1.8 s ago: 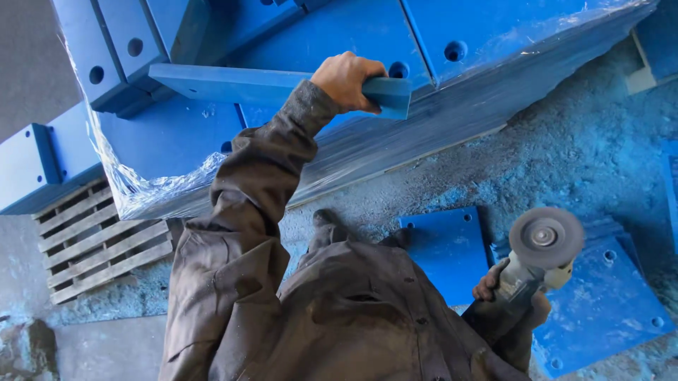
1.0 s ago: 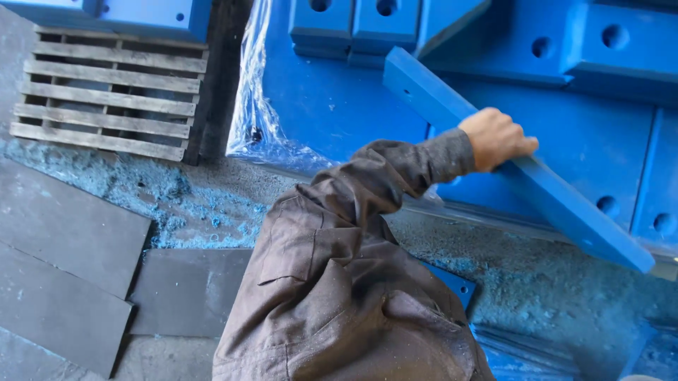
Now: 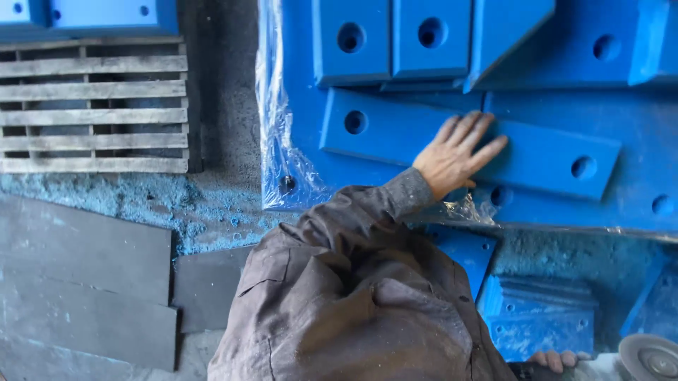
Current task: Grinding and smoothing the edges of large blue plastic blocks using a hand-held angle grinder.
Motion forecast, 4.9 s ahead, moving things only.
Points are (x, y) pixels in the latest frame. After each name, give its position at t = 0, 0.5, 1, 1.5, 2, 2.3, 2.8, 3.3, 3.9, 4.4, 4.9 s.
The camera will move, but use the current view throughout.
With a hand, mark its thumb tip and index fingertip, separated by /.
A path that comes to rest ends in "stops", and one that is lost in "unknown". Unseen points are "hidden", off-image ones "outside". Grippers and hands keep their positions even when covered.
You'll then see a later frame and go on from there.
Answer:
angle grinder: (625, 365) outside (659, 376) outside outside outside outside outside outside outside outside
long blue two-hole block: (469, 145) (466, 123) (446, 124) stops
long blue two-hole block: (659, 42) (659, 42) (659, 42) outside outside outside outside outside outside outside outside
left hand: (469, 191)/(508, 138) (479, 160)/(500, 125) (647, 68)/(621, 48) (660, 39)/(635, 27) (643, 145)/(625, 115) (623, 183)/(629, 163) (639, 187)/(640, 159) (636, 190)/(637, 169) (630, 183)/(623, 163) (613, 196)/(608, 157) (626, 203)/(613, 163)
right hand: (592, 370)/(585, 364) outside outside/(646, 362) outside outside outside outside outside outside outside outside

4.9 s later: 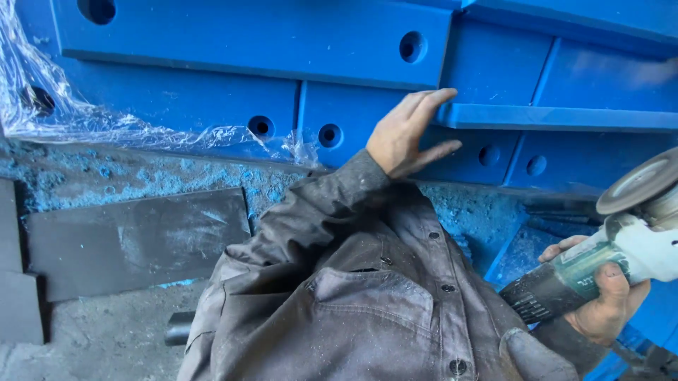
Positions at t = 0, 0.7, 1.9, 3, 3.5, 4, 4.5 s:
angle grinder: (604, 254) (677, 222) (671, 163) outside outside outside outside
long blue two-hole block: (572, 117) (607, 121) (598, 117) (607, 116) (603, 108) (580, 107) (591, 102)
left hand: (456, 135)/(445, 84) (417, 121)/(432, 142) (458, 142)/(469, 118) (458, 143)/(459, 118) (447, 134)/(450, 109) (436, 136)/(440, 106) (437, 131)/(438, 99)
right hand: (600, 271)/(609, 237) (662, 247)/(673, 208) (636, 205)/outside outside outside outside outside

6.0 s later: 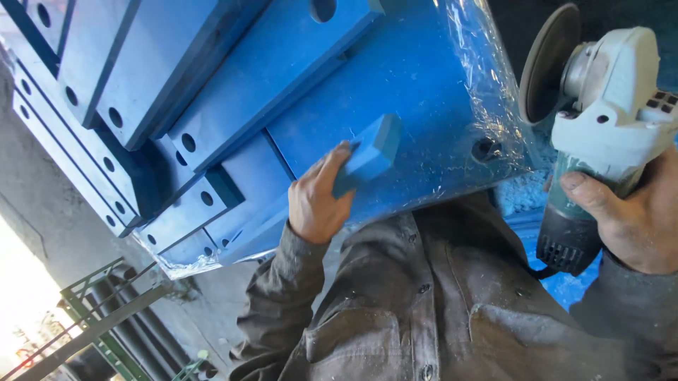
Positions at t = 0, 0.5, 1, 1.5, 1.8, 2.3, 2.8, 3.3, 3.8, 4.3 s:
angle grinder: (599, 143) (473, 180) (470, 147) (481, 148) (488, 119) (496, 113) (355, 227) (370, 240) (312, 263) (389, 219)
long blue two-hole block: (307, 196) (294, 217) (260, 268) (208, 310) (137, 365) (139, 278) (180, 234) (188, 218) (155, 250) (158, 243)
left hand: (351, 184)/(344, 151) (324, 217)/(317, 190) (307, 262)/(284, 255) (258, 295)/(254, 304) (160, 350)/(153, 359) (179, 245)/(175, 253) (157, 264)/(163, 274) (165, 245)/(173, 254) (207, 223)/(178, 230) (236, 203)/(201, 214)
right hand: (566, 181)/(591, 133) (491, 243)/(489, 154) (467, 204)/(473, 138) (478, 180)/(473, 142) (483, 131)/(492, 124) (483, 114)/(486, 101) (346, 246)/(369, 224) (357, 246)/(377, 233) (304, 286)/(323, 248) (378, 244)/(388, 208)

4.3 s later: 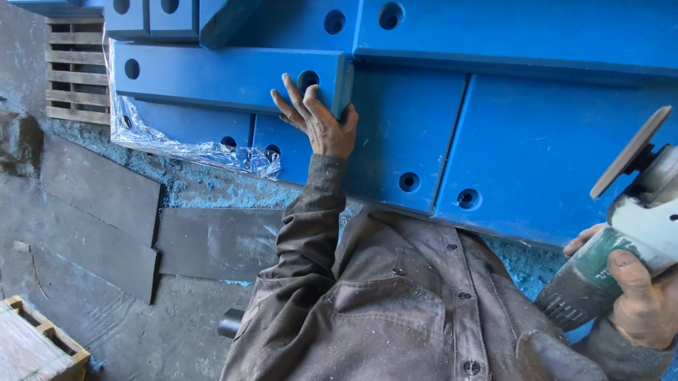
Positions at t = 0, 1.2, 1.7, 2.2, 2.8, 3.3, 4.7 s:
angle grinder: (625, 243) outside outside outside outside outside outside
long blue two-hole block: (225, 77) (242, 70) stops
long blue two-hole block: (530, 30) (498, 23) (501, 45) (555, 80) (584, 93) (563, 143) (565, 156)
left hand: (349, 111)/(315, 90) (384, 22)/(346, 51) (382, 46)/(364, 67) (390, 115)/(396, 111) (403, 140)/(421, 151) (426, 160)/(415, 138) (573, 176)/(597, 127)
right hand: (607, 261)/(594, 231) outside outside outside outside outside outside

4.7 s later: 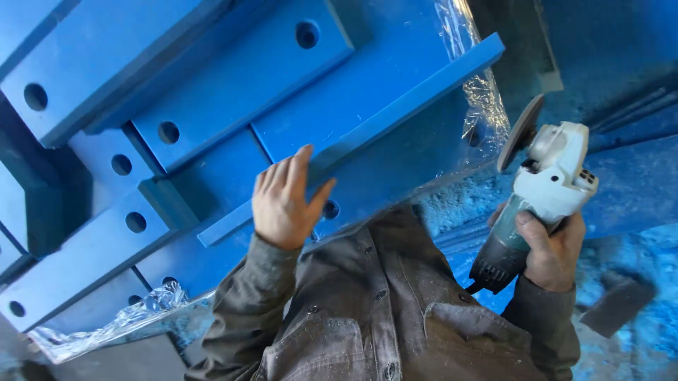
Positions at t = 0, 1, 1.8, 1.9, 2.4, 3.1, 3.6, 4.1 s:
angle grinder: (538, 196) (622, 158) (563, 229) (564, 243) (570, 200) (454, 205) (262, 241) (264, 209)
long blue two-hole block: (355, 140) (377, 121) (309, 144) (300, 149) (135, 170) (50, 278) (21, 192) (52, 156)
left hand: (332, 181)/(307, 145) (416, 123)/(395, 97) (291, 155)/(271, 110) (248, 130)/(239, 94) (15, 194)/(44, 143) outside outside outside/(3, 131)
right hand: (517, 219)/(526, 185) (621, 169)/(616, 148) (595, 231)/(579, 208) (592, 245)/(586, 214) (600, 155)/(581, 148) (464, 198)/(452, 178) (262, 298)/(256, 221) (264, 271)/(269, 194)

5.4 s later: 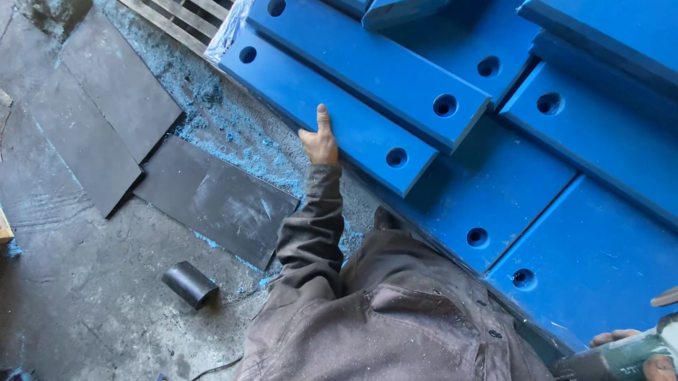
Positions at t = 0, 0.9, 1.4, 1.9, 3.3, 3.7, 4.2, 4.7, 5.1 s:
angle grinder: (634, 355) (638, 375) (598, 375) outside outside outside outside outside outside
long blue two-hole block: (323, 109) (328, 109) (332, 111) (323, 119) (438, 132) stops
long blue two-hole block: (614, 32) (614, 32) (614, 32) (614, 32) (614, 32) (614, 32) (677, 77) (652, 109) (657, 97)
left hand: (318, 110)/(312, 121) (321, 115)/(314, 148) (312, 112)/(305, 137) (250, 62)/(220, 59) (544, 168)/(550, 139) (575, 158)/(595, 126) outside (557, 55)/(524, 51) (571, 129)/(655, 70)
right hand: (642, 350)/(618, 336) (639, 376)/(669, 362) (613, 332)/(588, 310) outside outside outside outside outside outside

